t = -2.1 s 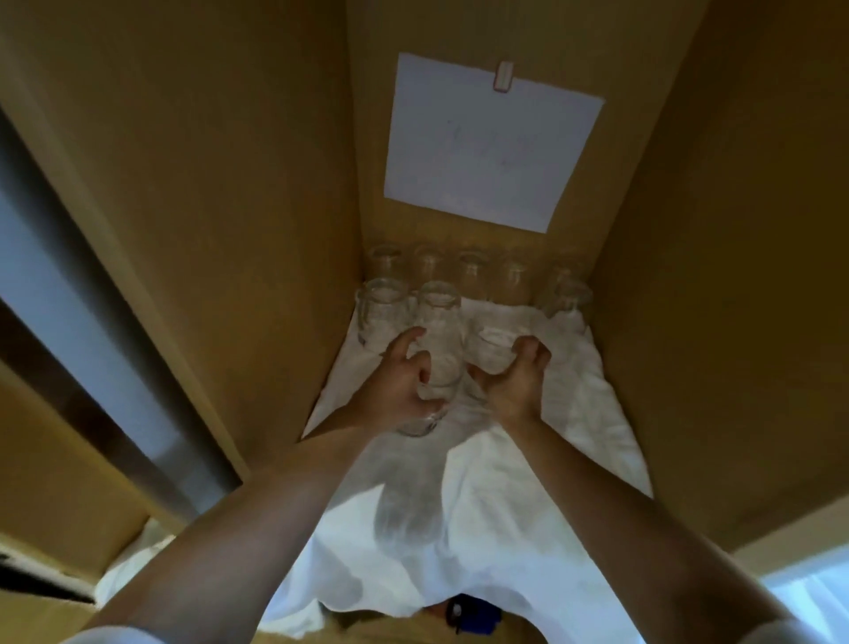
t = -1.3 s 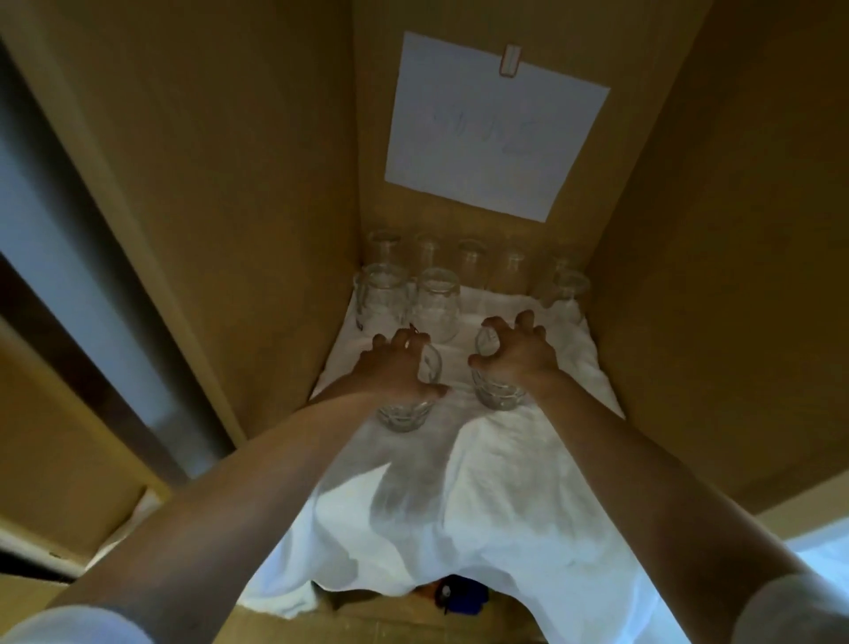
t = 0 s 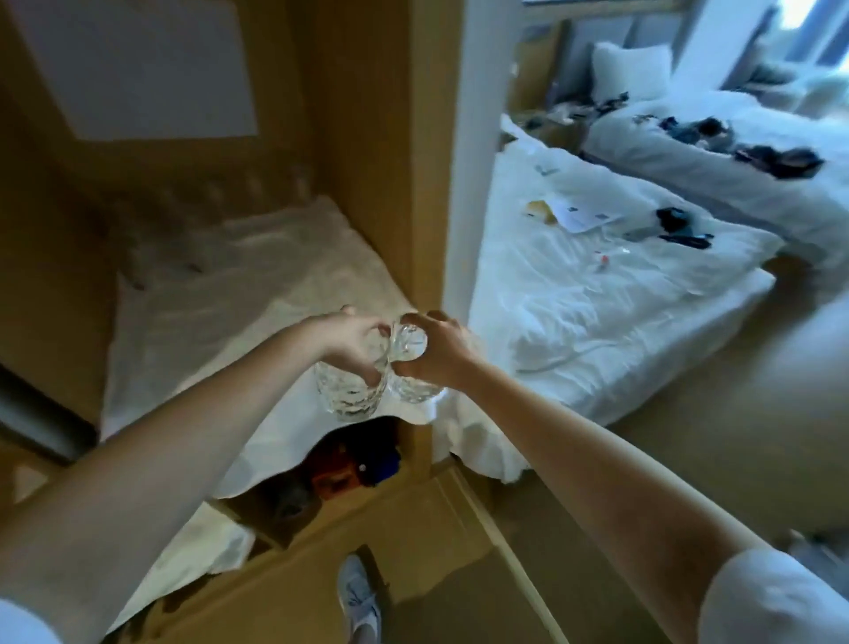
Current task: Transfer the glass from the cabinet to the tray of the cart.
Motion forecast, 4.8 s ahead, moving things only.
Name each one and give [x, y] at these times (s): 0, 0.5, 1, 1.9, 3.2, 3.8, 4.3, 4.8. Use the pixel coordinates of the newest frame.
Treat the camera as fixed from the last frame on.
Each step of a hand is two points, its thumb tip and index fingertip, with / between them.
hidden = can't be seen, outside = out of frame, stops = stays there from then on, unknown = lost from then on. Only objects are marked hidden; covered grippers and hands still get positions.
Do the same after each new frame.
faceted glass mug: [352, 374] [674, 423] outside outside outside outside outside outside
faceted glass mug: [415, 363] [818, 475] outside outside outside outside outside outside
left hand: [381, 385]/[390, 327] [710, 451]/[733, 403] outside outside outside outside outside outside
right hand: [390, 366]/[398, 316] [782, 462]/[821, 419] outside outside outside outside outside outside

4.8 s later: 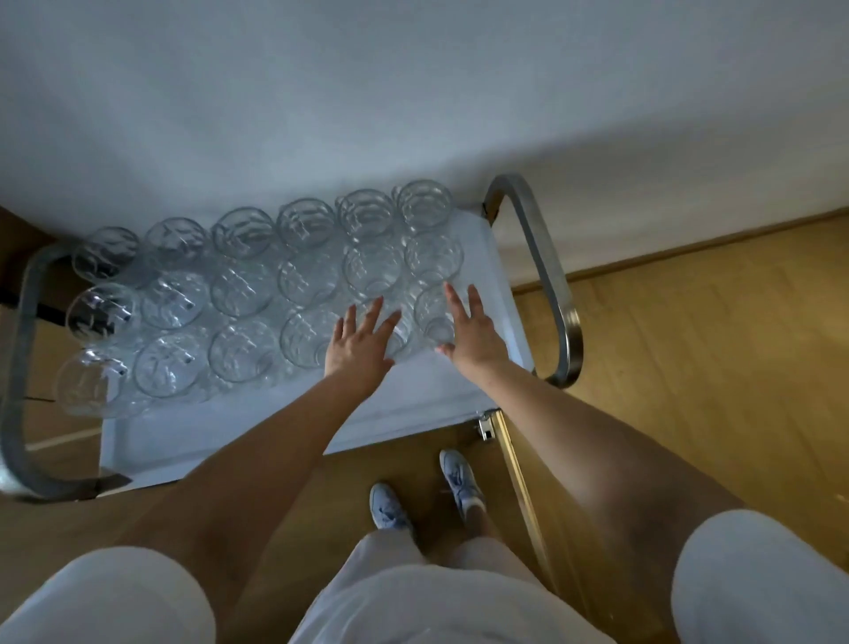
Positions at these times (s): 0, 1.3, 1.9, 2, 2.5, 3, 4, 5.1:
left hand: [392, 357]/[395, 302] outside outside outside outside unknown
right hand: [439, 344]/[448, 281] outside outside outside outside unknown

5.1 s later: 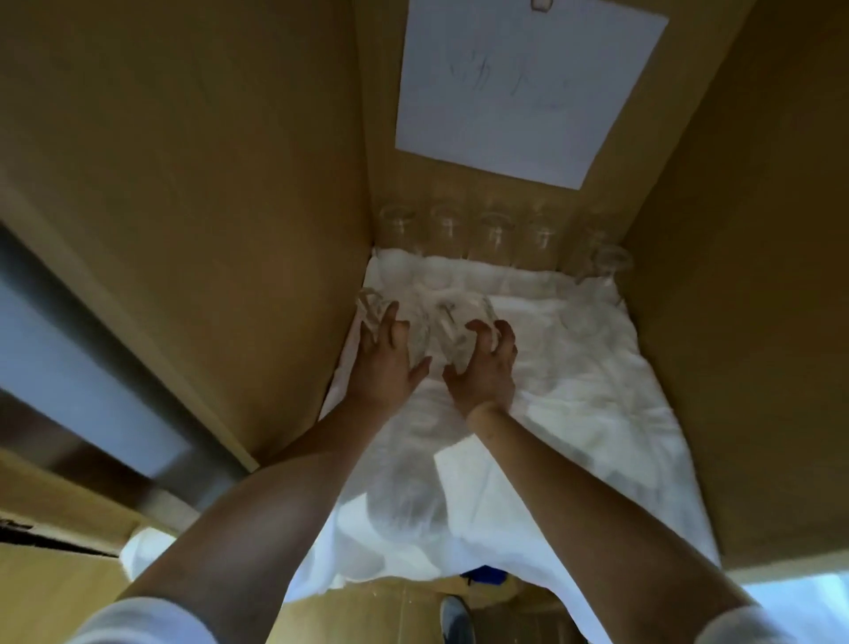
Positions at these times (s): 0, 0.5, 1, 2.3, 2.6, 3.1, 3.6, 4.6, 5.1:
faceted glass mug: [398, 332] [395, 347] [393, 351] [415, 330] [416, 331] [421, 348] [427, 377] outside hidden
faceted glass mug: [468, 335] [469, 350] [465, 353] [487, 344] [490, 345] [490, 340] [533, 419] outside hidden
left hand: [431, 367]/[401, 323] [405, 334]/[392, 295] [437, 300]/[392, 289] [439, 334]/[439, 275] [441, 342]/[445, 290] [437, 368]/[451, 299] [438, 421]/[462, 344] outside unknown
right hand: [448, 364]/[474, 322] [483, 311]/[496, 294] [444, 311]/[464, 287] [466, 327]/[470, 285] [462, 330]/[483, 296] [460, 341]/[479, 291] [494, 430]/[535, 367] outside unknown

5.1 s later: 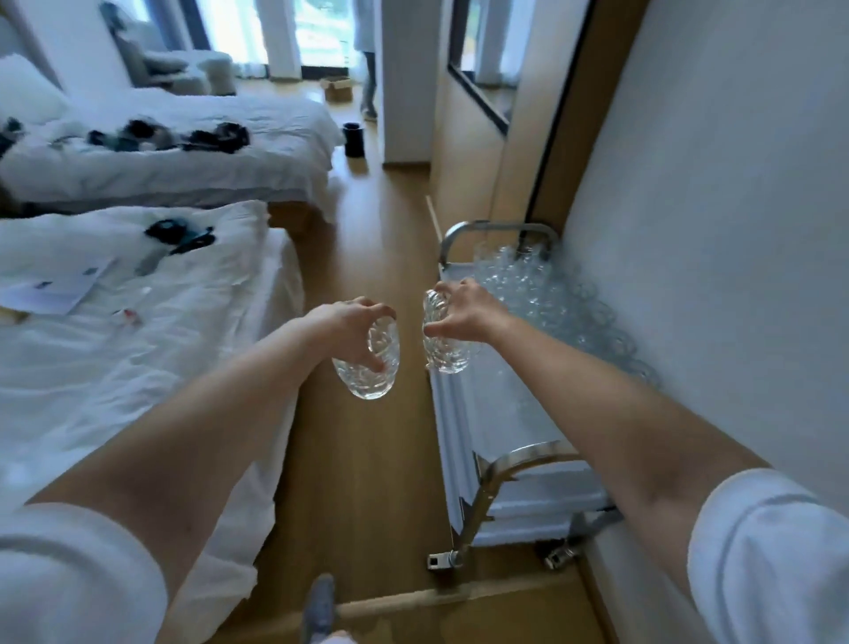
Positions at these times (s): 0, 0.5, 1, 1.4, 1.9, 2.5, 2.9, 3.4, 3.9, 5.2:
faceted glass mug: [367, 357] [432, 278] [450, 285] [444, 254] [453, 245] [468, 266] [467, 268] [469, 269] [466, 261] hidden
faceted glass mug: [446, 332] [518, 305] [500, 292] [484, 265] [468, 275] [476, 285] [475, 285] [475, 286] [472, 280] hidden
left hand: [386, 371]/[397, 312] [438, 294]/[471, 263] [451, 298]/[483, 278] [444, 265]/[474, 250] [445, 255]/[474, 246] [465, 278]/[486, 259] [454, 278]/[484, 267] [461, 280]/[488, 256] [447, 268]/[485, 241] [518, 353]/[548, 367]
right hand: [418, 330]/[434, 286] [497, 298]/[526, 275] [484, 286]/[507, 271] [469, 261]/[487, 250] [454, 268]/[485, 266] [457, 280]/[487, 278] [456, 280]/[486, 278] [456, 280]/[488, 277] [463, 271]/[497, 273] [507, 386]/[537, 403]

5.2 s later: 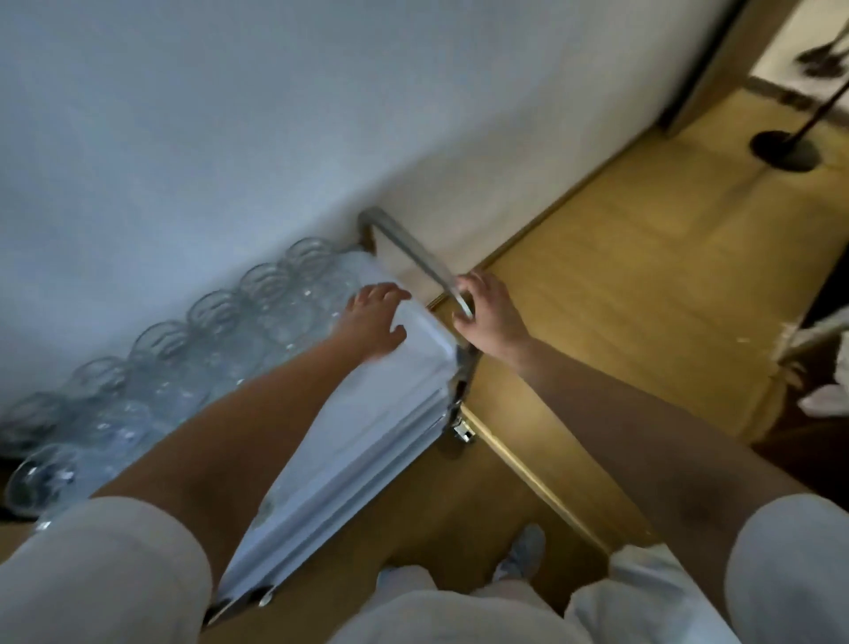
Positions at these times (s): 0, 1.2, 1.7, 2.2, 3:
left hand: [403, 325]/[407, 289] outside outside outside outside
right hand: [455, 316]/[459, 282] outside outside outside outside

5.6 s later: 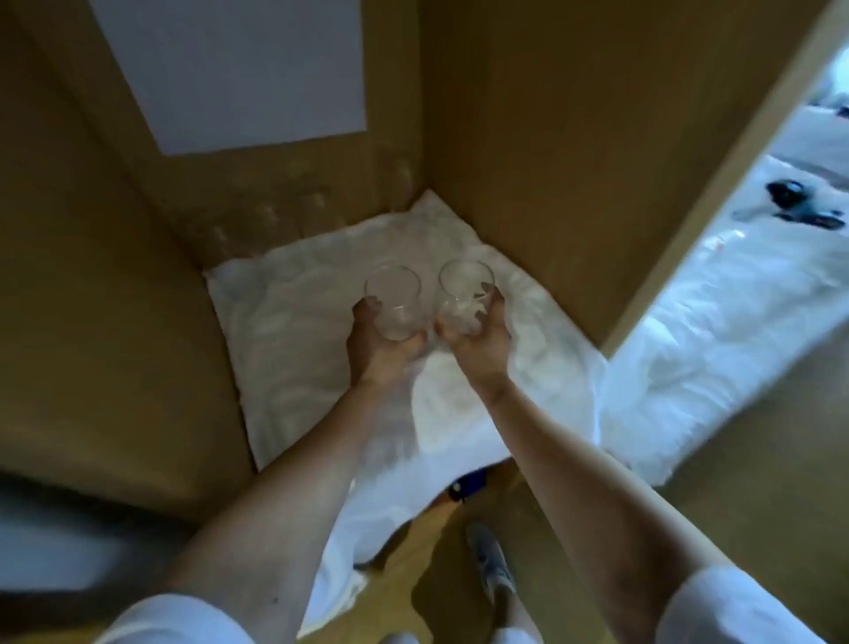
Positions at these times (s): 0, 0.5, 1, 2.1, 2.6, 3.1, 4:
tall smooth glass tumbler: [394, 303] [587, 411] outside outside outside outside outside
tall smooth glass tumbler: [464, 296] [676, 436] outside outside outside outside outside
left hand: [427, 331]/[381, 303] [615, 461]/[572, 385] outside outside outside outside outside
right hand: [434, 326]/[471, 291] [639, 446]/[707, 425] outside outside outside outside outside

